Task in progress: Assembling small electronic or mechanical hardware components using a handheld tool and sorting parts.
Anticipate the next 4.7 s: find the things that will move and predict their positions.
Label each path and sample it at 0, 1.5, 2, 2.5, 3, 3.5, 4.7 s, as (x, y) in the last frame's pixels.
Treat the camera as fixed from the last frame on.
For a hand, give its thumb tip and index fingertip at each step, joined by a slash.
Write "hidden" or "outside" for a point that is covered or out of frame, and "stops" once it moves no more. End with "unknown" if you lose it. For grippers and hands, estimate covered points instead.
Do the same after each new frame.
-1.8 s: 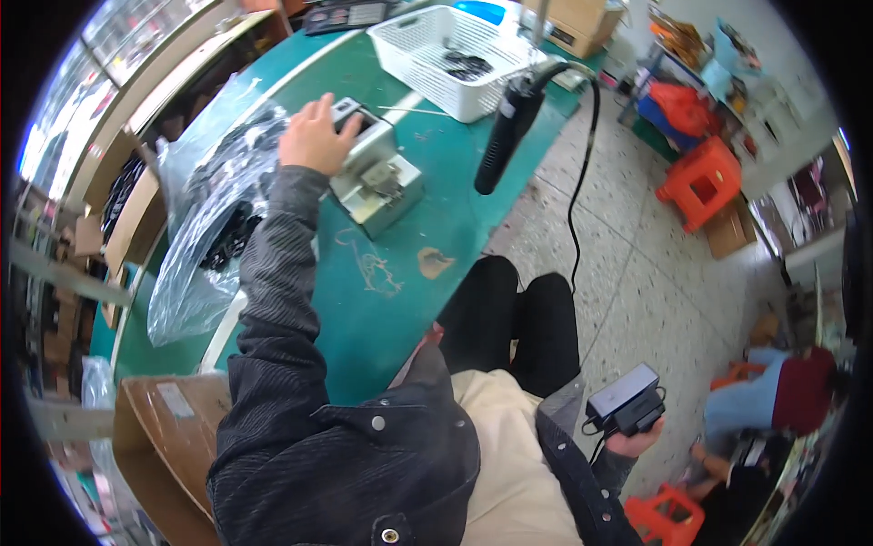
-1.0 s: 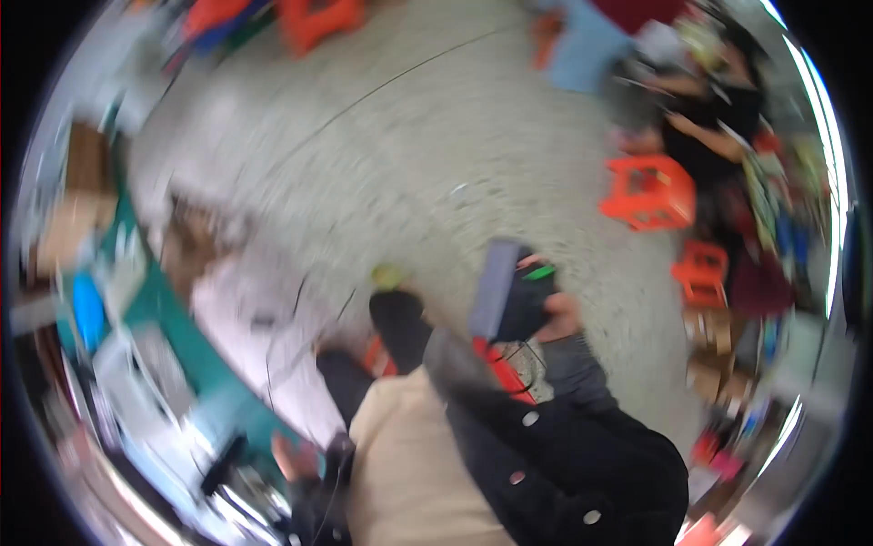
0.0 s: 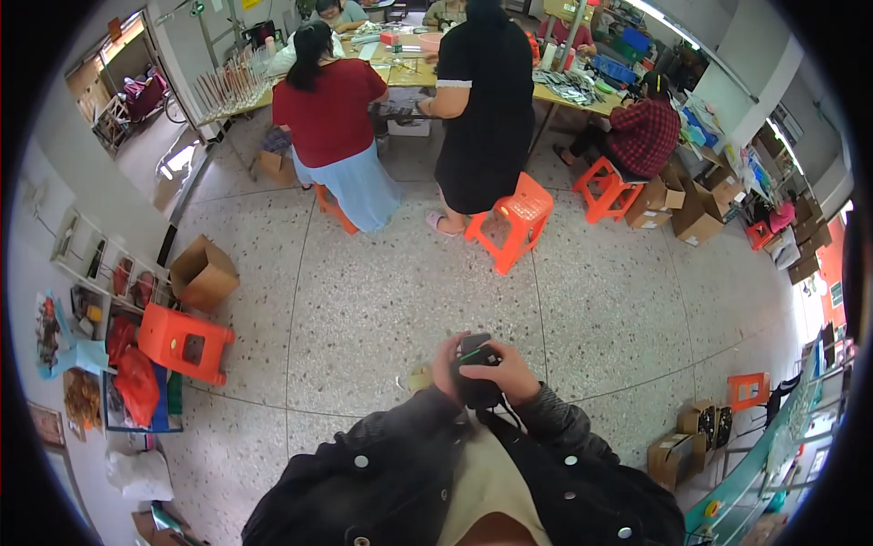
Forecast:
black recorder with gray power bank: (476, 369) (445, 164) (401, 159) (363, 167) (331, 138) (332, 133) (401, 126)
left hand: (454, 339)/(474, 333) (436, 153)/(431, 155) (402, 148)/(391, 150) (361, 157)/(358, 165) (329, 133)/(327, 135) (325, 125)/(333, 129) (400, 119)/(397, 126)
right hand: (468, 371)/(467, 354) (446, 141)/(452, 145) (405, 137)/(406, 141) (363, 142)/(365, 147) (331, 117)/(335, 124) (329, 117)/(338, 122) (397, 115)/(406, 116)

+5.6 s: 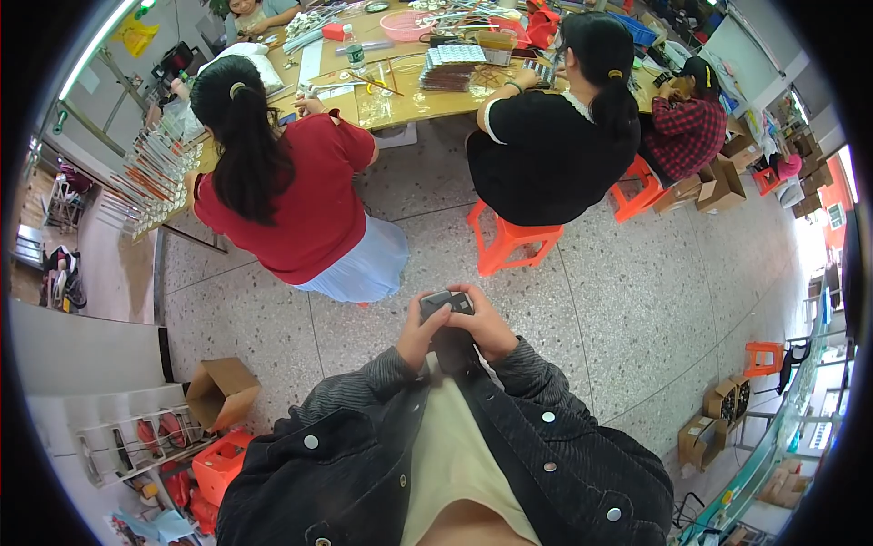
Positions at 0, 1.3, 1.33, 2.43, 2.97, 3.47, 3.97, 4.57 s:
black recorder with gray power bank: (449, 318) (416, 317) (416, 317) (425, 313) (425, 316) (430, 313) (464, 310) (473, 298)
left hand: (442, 307)/(435, 292) (407, 309)/(402, 296) (407, 308)/(403, 296) (415, 301)/(409, 291) (416, 304)/(410, 294) (420, 303)/(418, 292) (456, 300)/(450, 290) (467, 286)/(456, 280)
right hand: (445, 317)/(449, 290) (409, 317)/(411, 290) (409, 316)/(410, 290) (421, 311)/(421, 287) (421, 313)/(421, 289) (428, 310)/(429, 287) (463, 308)/(462, 285) (473, 293)/(470, 274)

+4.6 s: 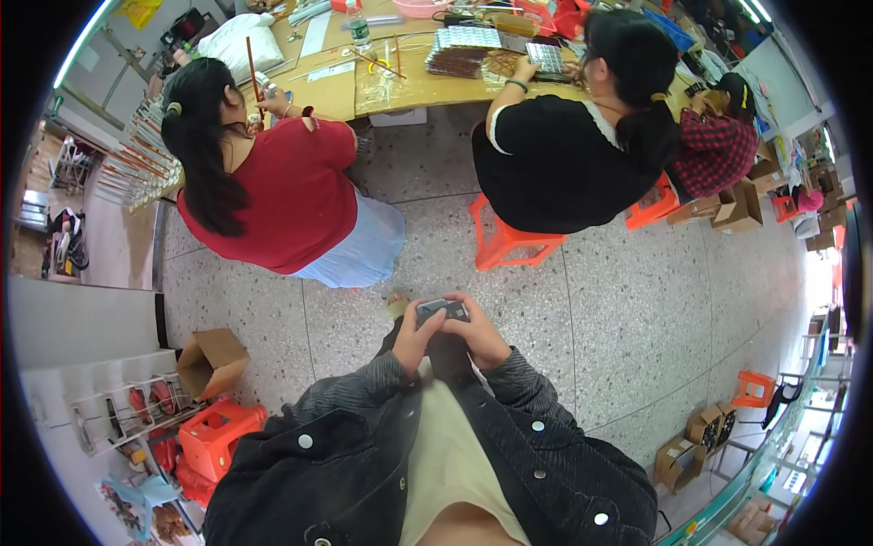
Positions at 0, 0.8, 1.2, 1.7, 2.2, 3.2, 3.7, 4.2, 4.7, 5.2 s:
black recorder with gray power bank: (443, 325) (414, 229) (419, 189) (410, 180) (408, 189) (415, 193) (419, 189) (417, 193) (414, 193) (409, 194)
left hand: (437, 312)/(431, 299) (400, 214)/(410, 208) (406, 178)/(409, 174) (397, 171)/(396, 170) (396, 177)/(396, 181) (401, 183)/(400, 183) (404, 177)/(405, 179) (402, 183)/(405, 182) (397, 183)/(402, 180) (396, 185)/(396, 187)
right hand: (441, 323)/(444, 297) (403, 222)/(419, 203) (412, 182)/(421, 167) (403, 169)/(406, 158) (401, 178)/(404, 167) (409, 182)/(410, 170) (412, 178)/(414, 167) (411, 183)/(412, 170) (405, 185)/(410, 172) (402, 183)/(402, 172)

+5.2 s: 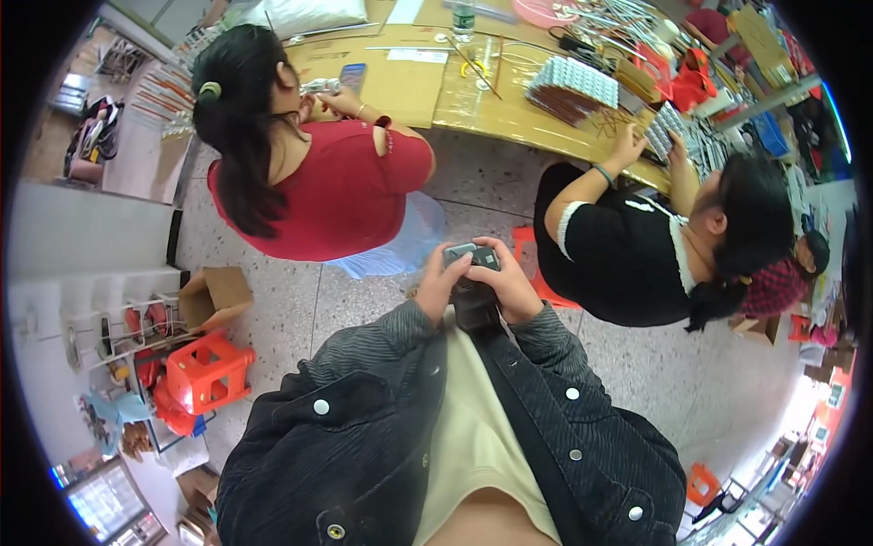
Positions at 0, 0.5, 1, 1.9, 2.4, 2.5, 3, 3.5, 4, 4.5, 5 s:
black recorder with gray power bank: (472, 273) (465, 277) (454, 282) (472, 261) (466, 265) (467, 267) (466, 279) (466, 286) (475, 284) (472, 278) (459, 277)
left hand: (461, 257)/(459, 246) (460, 261)/(454, 248) (446, 267)/(442, 255) (462, 248)/(462, 234) (457, 250)/(456, 237) (459, 252)/(457, 238) (459, 265)/(458, 254) (456, 274)/(456, 259) (464, 270)/(468, 262) (462, 263)/(464, 252) (448, 262)/(450, 252)
right hand: (470, 270)/(473, 244) (465, 274)/(467, 245) (450, 280)/(453, 251) (468, 263)/(475, 235) (463, 266)/(469, 236) (464, 268)/(470, 238) (464, 279)/(470, 251) (463, 287)/(470, 261) (472, 283)/(479, 258) (470, 277)/(477, 251) (456, 276)/(461, 249)

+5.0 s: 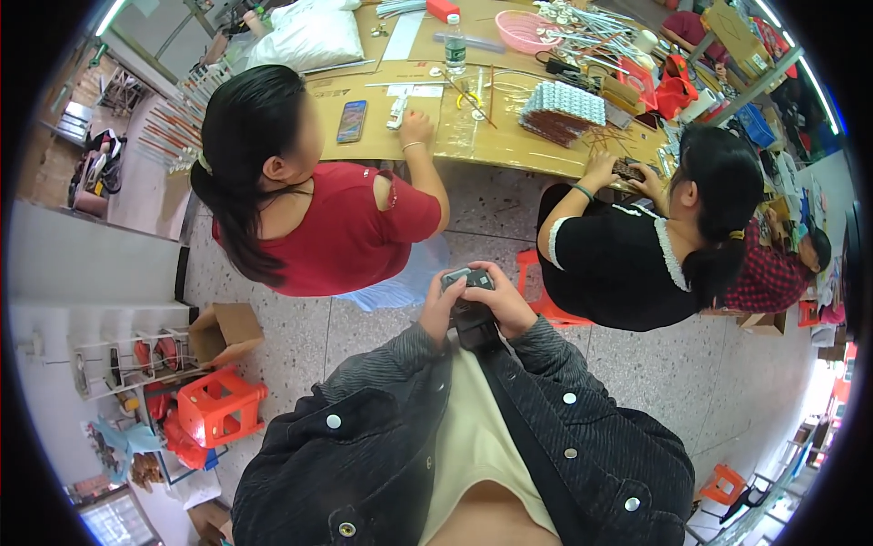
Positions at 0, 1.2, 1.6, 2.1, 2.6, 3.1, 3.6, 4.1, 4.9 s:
black recorder with gray power bank: (469, 293) (482, 299) (476, 292) (473, 284) (475, 301) (422, 410) (409, 486) (376, 510) (230, 455)
left hand: (458, 280)/(459, 271) (470, 284)/(467, 275) (466, 277)/(462, 270) (461, 270)/(458, 265) (463, 291)/(459, 282) (412, 397)/(418, 384) (399, 479)/(404, 456) (371, 508)/(371, 487) (221, 447)/(227, 434)

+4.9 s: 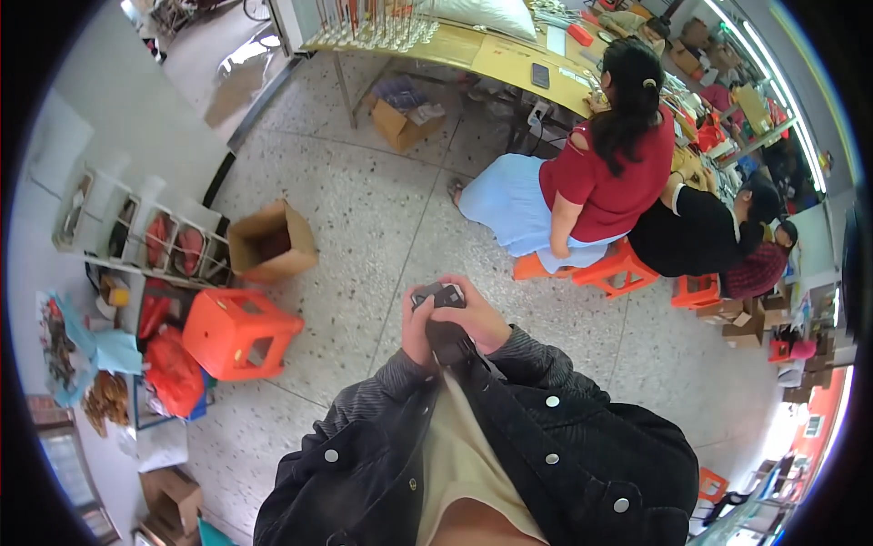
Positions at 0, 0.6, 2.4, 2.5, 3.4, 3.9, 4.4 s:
black recorder with gray power bank: (442, 310) (455, 237) (461, 86) (460, 84) (452, 65) (455, 72) (451, 72)
left hand: (426, 298)/(428, 284) (443, 217)/(446, 214) (462, 75)/(468, 84) (461, 72)/(467, 82) (460, 59)/(465, 69) (462, 67)/(466, 76) (456, 66)/(461, 77)
right hand: (436, 312)/(438, 280) (452, 229)/(457, 216) (463, 78)/(471, 81) (463, 76)/(471, 79) (452, 56)/(465, 62) stops

